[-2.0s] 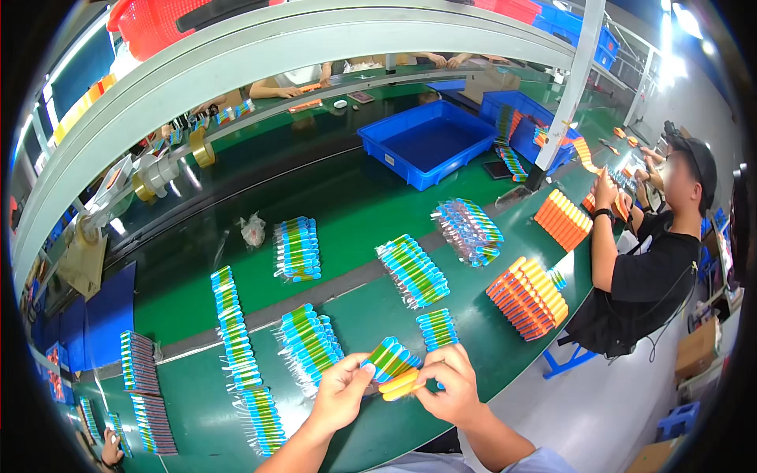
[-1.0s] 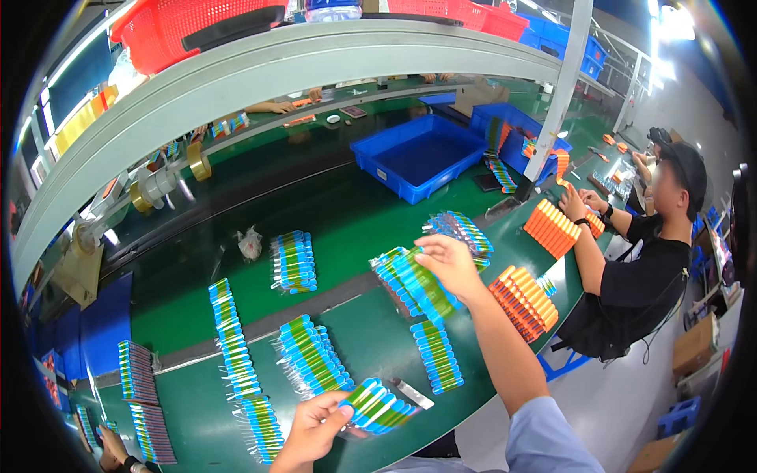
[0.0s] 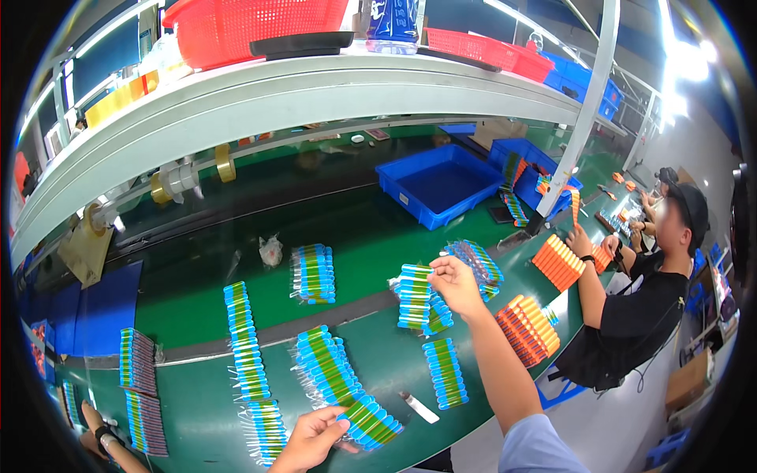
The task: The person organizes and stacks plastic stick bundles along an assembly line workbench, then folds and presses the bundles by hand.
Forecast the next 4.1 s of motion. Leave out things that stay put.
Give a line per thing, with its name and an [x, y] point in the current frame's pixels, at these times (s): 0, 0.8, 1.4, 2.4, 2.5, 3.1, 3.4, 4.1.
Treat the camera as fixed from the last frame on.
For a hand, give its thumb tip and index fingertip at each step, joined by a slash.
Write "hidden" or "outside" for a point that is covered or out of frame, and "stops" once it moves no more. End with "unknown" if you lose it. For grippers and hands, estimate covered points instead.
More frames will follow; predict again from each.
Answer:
blue-green and orange plastic stick strip: [369, 422] [373, 432] [376, 432] [361, 416] [362, 417] [364, 433] [380, 432] [393, 449]
blue-green and orange plastic stick strip: hidden hidden hidden hidden hidden [437, 434] [469, 366] [377, 342]
left hand: [348, 419]/[356, 410] [351, 427]/[361, 419] [356, 429]/[365, 419] [346, 417]/[362, 408] [344, 416]/[360, 408] [321, 410]/[331, 409] [369, 425]/[372, 421] [380, 437]/[388, 433]
right hand: [431, 276]/[431, 265] [421, 281]/[417, 271] [410, 311]/[430, 275] [369, 407]/[364, 391] [370, 411]/[363, 396] [465, 400]/[463, 388] [476, 343]/[478, 333] [407, 293]/[424, 269]

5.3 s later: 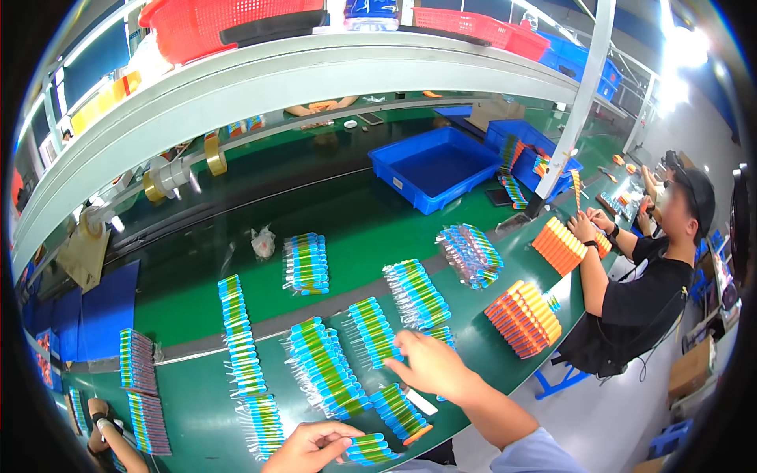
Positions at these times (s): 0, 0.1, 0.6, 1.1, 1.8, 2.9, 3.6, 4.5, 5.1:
blue-green and orange plastic stick strip: [369, 448] [376, 447] [378, 450] [379, 444] [381, 445] hidden [372, 439] [344, 395] [344, 395]
blue-green and orange plastic stick strip: [374, 331] [371, 325] [376, 322] [457, 305] [423, 287] [417, 290] [423, 289] [406, 348] [420, 288]
left hand: [354, 440]/[362, 435] [364, 442]/[372, 437] [360, 441]/[370, 435] [354, 432]/[361, 420] [356, 434]/[363, 423] unknown
right hand: [388, 367]/[401, 347] [367, 349]/[385, 330] [379, 351]/[394, 311] [442, 327]/[470, 281] [436, 283]/[431, 265] [421, 278]/[419, 265] [422, 266]/[417, 253] [416, 340]/[411, 329] [433, 265]/[445, 251]

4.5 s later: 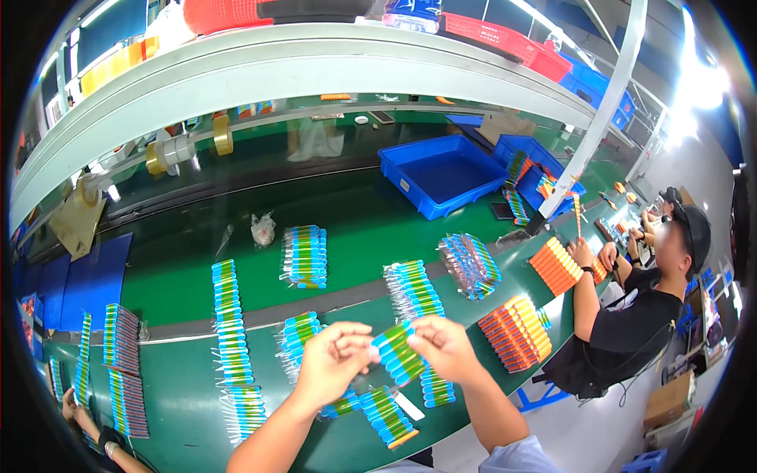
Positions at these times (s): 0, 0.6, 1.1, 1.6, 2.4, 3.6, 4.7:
blue-green and orange plastic stick strip: [399, 352] [416, 294] [416, 294] [416, 294] [416, 294] hidden hidden
left hand: [373, 354]/[369, 332] [333, 350]/[326, 318] [303, 389]/[276, 359] [318, 396]/[292, 361] [310, 396]/[277, 362] [313, 398]/[292, 373] unknown
right hand: [410, 346]/[405, 334] [431, 272]/[444, 259] [326, 360]/[344, 358] [315, 385]/[319, 361] [308, 374]/[309, 359] [431, 276]/[450, 262] [322, 357]/[331, 331]

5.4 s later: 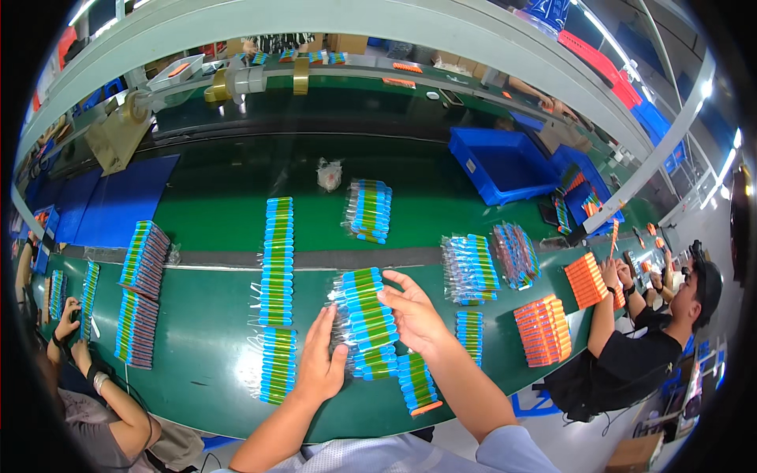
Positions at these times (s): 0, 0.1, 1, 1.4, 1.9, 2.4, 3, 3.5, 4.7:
blue-green and orange plastic stick strip: [365, 307] [399, 298] [387, 338] [338, 336] [384, 362] [383, 350] [375, 359] [328, 368] [359, 393]
blue-green and orange plastic stick strip: hidden hidden [437, 371] [475, 372] [407, 357] [412, 352] [417, 347] [491, 262] [475, 269]
left hand: [350, 345]/[333, 310] [352, 347]/[333, 309] [402, 359]/[397, 308] [336, 321]/[347, 313] [358, 343]/[382, 348] [380, 369]/[387, 338] [389, 366]/[387, 336] [333, 370]/[326, 340] [344, 380]/[353, 384]
right hand: [383, 291]/[384, 274] [405, 280]/[399, 263] [459, 365]/[425, 329] [492, 386]/[479, 349] [413, 367]/[407, 341] [381, 369]/[389, 329] [412, 354]/[416, 342] [499, 247]/[503, 241] [367, 392]/[367, 376]

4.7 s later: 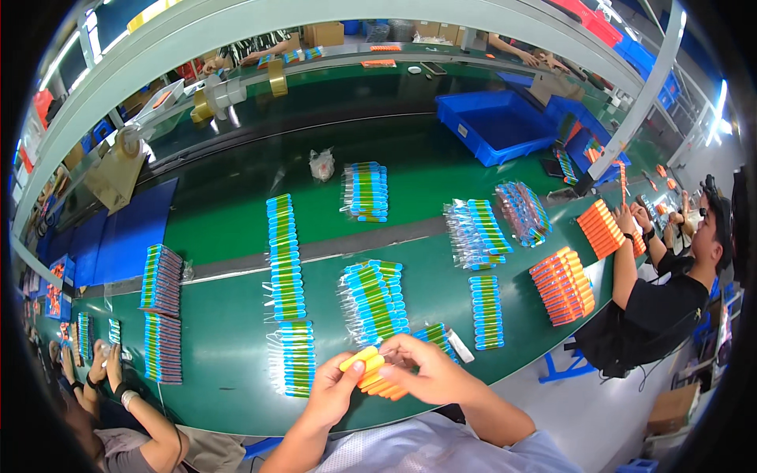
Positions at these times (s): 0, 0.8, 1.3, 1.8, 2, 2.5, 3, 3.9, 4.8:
blue-green and orange plastic stick strip: [377, 374] [361, 382] [344, 373] [340, 378] [343, 374] [338, 382] [365, 395] hidden hidden
left hand: [362, 363]/[371, 366] [356, 361]/[353, 368] [342, 361]/[350, 359] [353, 380]/[357, 366] [356, 377]/[359, 362] [332, 378]/[331, 369] [355, 400]/[349, 380] [321, 355]/[319, 351] [336, 352]/[332, 350]
right hand: [384, 371]/[382, 355] [368, 369]/[374, 373] [369, 383]/[360, 375] [365, 396]/[356, 387] [369, 395]/[360, 385] [354, 380]/[352, 364] [365, 386]/[361, 389] [330, 392]/[339, 378] [357, 348]/[353, 347]

